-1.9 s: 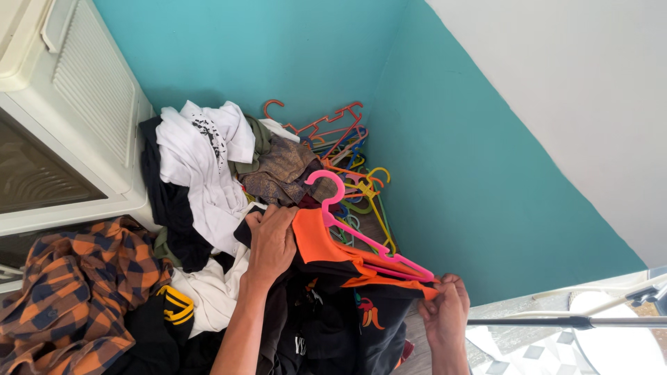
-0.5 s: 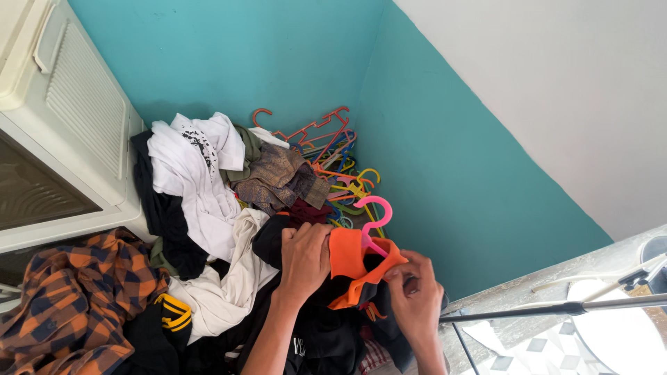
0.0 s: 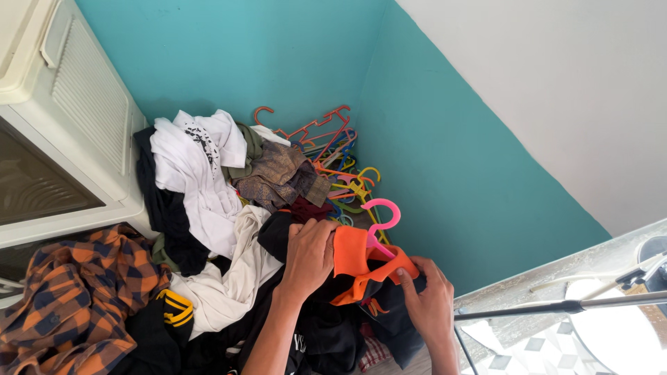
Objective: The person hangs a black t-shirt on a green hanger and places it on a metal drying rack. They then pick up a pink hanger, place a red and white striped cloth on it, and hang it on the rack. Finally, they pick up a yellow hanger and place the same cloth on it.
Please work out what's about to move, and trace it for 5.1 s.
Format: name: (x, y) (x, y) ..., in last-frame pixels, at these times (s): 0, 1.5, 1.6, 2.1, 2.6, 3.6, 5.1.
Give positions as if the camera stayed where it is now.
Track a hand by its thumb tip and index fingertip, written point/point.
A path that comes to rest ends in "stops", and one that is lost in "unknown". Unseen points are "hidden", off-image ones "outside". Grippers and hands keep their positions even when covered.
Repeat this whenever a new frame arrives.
black polo shirt with orange collar: (354, 283) (401, 277) (404, 276) (446, 305) outside outside outside
pink plastic hanger: (373, 243) (474, 233) (485, 234) (580, 276) outside outside outside
left hand: (334, 231)/(337, 228) (313, 228)/(290, 202) (315, 242)/(296, 223) (369, 307)/(368, 298) outside outside outside
right hand: (399, 269)/(410, 261) (490, 268)/(502, 264) (497, 269)/(509, 265) (587, 315)/(592, 308) outside outside outside

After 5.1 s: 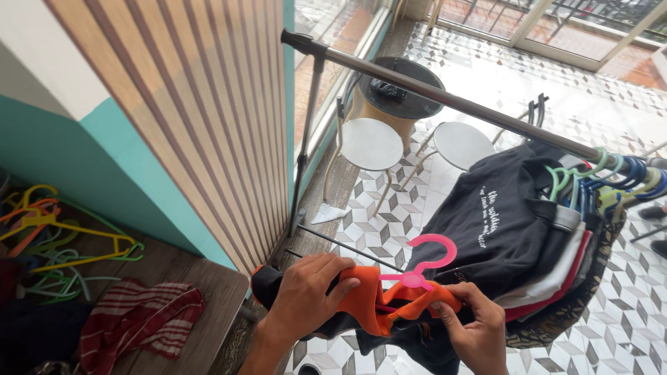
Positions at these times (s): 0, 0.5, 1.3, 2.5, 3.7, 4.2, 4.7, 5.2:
black polo shirt with orange collar: (370, 312) (396, 297) (393, 228) (396, 181) (473, 210) (482, 212) (488, 209) (489, 209)
pink plastic hanger: (413, 279) (425, 261) (413, 191) (424, 152) (509, 183) (522, 186) (522, 181) (524, 180)
left hand: (359, 282)/(350, 266) (376, 267)/(367, 252) (367, 197)/(362, 179) (354, 132)/(356, 125) (443, 148)/(445, 141) (461, 160)/(461, 141) (488, 171)/(487, 154) (496, 174)/(491, 161)
right hand: (436, 301)/(440, 291) (443, 291)/(455, 278) (450, 244)/(457, 243) (440, 225)/(453, 219) (510, 275)/(521, 279) (513, 279)/(524, 286) (499, 270)/(506, 280) (501, 265)/(506, 275)

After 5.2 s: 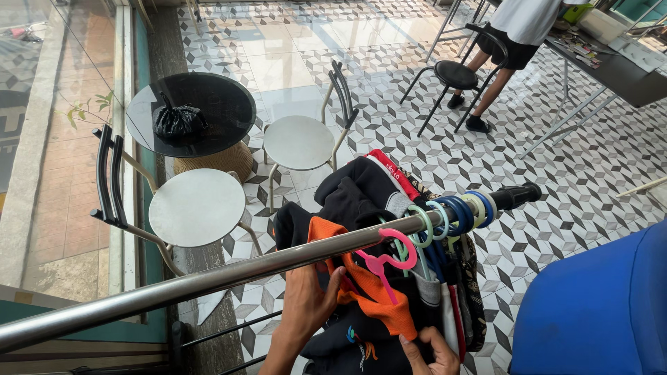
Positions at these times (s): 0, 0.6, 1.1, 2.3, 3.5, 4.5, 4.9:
black polo shirt with orange collar: (360, 312) (367, 316) (357, 282) (353, 264) (325, 315) hidden hidden
pink plastic hanger: (375, 265) (377, 255) (384, 254) (391, 251) (362, 259) hidden hidden
left hand: (342, 271)/(327, 254) (377, 284)/(362, 244) (397, 292)/(375, 245) (393, 285)/(376, 250) outside outside outside
right hand: (405, 337)/(415, 345) (400, 331)/(408, 339) (396, 336)/(402, 331) (389, 332)/(399, 322) outside outside outside

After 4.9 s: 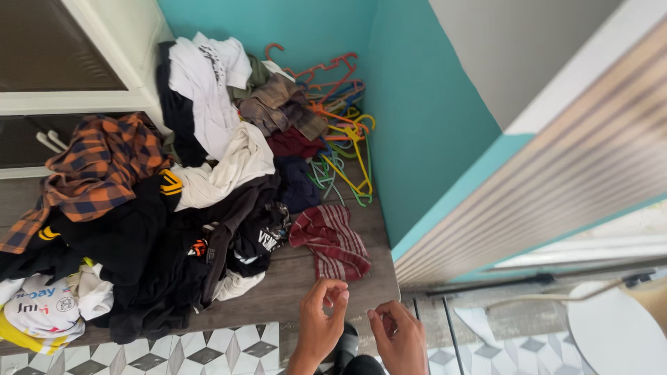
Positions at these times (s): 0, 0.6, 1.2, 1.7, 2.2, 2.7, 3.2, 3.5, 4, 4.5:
yellow plastic hanger: (350, 144) (350, 144) (350, 144) (350, 144) (350, 144) (352, 138) (346, 151) (356, 153) (360, 164) (366, 172)
left hand: (347, 292)/(346, 290) (340, 242)/(338, 240) (336, 180)/(335, 180) (335, 141)/(334, 142) (329, 127)/(328, 128) (323, 125)/(322, 126) (325, 131)/(324, 132) (327, 136)/(326, 136) (336, 157)/(333, 158) (357, 189)/(344, 178)
right hand: (372, 314)/(378, 317) (366, 259)/(370, 263) (365, 204)/(366, 212) (370, 159)/(366, 163) (364, 149)/(370, 144) (357, 151)/(364, 151) (343, 164)/(340, 166) (357, 168)/(356, 173) (361, 181)/(358, 185) (375, 197)/(371, 202)

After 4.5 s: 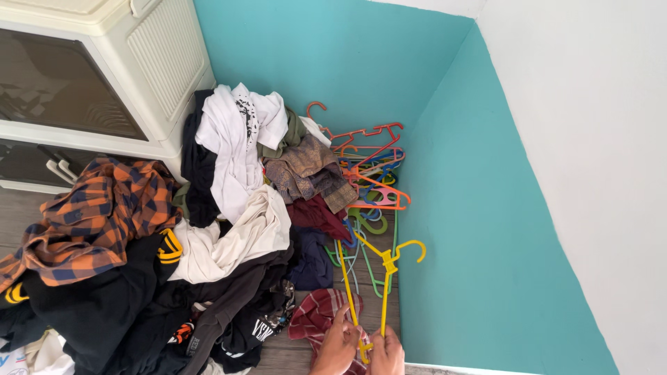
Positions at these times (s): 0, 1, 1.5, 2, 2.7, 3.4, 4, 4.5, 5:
yellow plastic hanger: (376, 271) (370, 279) (365, 282) (360, 286) (363, 290) (366, 301) (371, 298) (345, 301) (334, 298)
left hand: (359, 329)/(348, 302) (346, 252)/(344, 245) (347, 223)/(340, 220) (349, 218)/(339, 216) (336, 220)/(337, 218) (328, 238)/(328, 232) (319, 323)/(327, 318) (287, 359)/(299, 348) (268, 362)/(280, 351)
right hand: (379, 332)/(373, 336) (363, 319)/(366, 315) (360, 276)/(360, 282) (355, 271)/(351, 278) (364, 276)/(360, 288) (372, 306)/(375, 318) (367, 332)/(371, 352) (331, 357)/outside outside/(313, 353)

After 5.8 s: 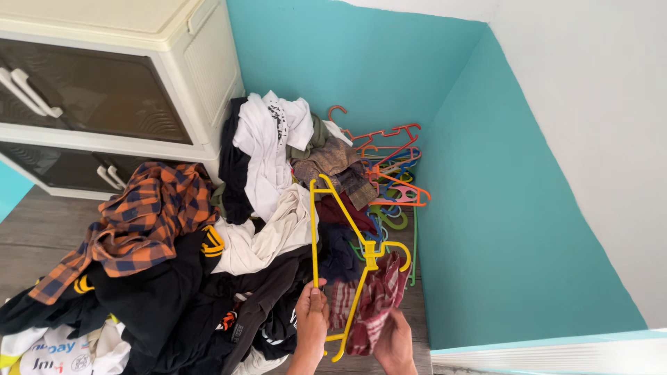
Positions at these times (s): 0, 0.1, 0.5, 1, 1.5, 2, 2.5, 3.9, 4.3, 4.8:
yellow plastic hanger: (353, 258) (355, 257) (338, 242) (337, 225) (343, 222) (331, 210) (331, 211) (287, 202) (295, 217) (298, 218)
red and white striped cloth: (370, 302) (371, 298) (357, 297) (358, 289) (367, 285) (357, 290) (353, 290) (374, 281) (371, 280) (385, 273)
left hand: (317, 288)/(328, 284) (317, 286)/(328, 281) (302, 273)/(313, 270) (301, 253)/(312, 251) (311, 253)/(316, 249) (304, 246)/(311, 241) (303, 246)/(309, 240) (311, 251)/(310, 248) (326, 259)/(325, 256) (333, 259)/(332, 255)
right hand: (390, 305)/(381, 297) (384, 302)/(377, 290) (342, 294)/(341, 285) (336, 279)/(336, 272) (346, 269)/(347, 264) (337, 278)/(340, 271) (335, 276)/(339, 269) (369, 263)/(368, 255) (359, 261)/(358, 253) (377, 253)/(375, 245)

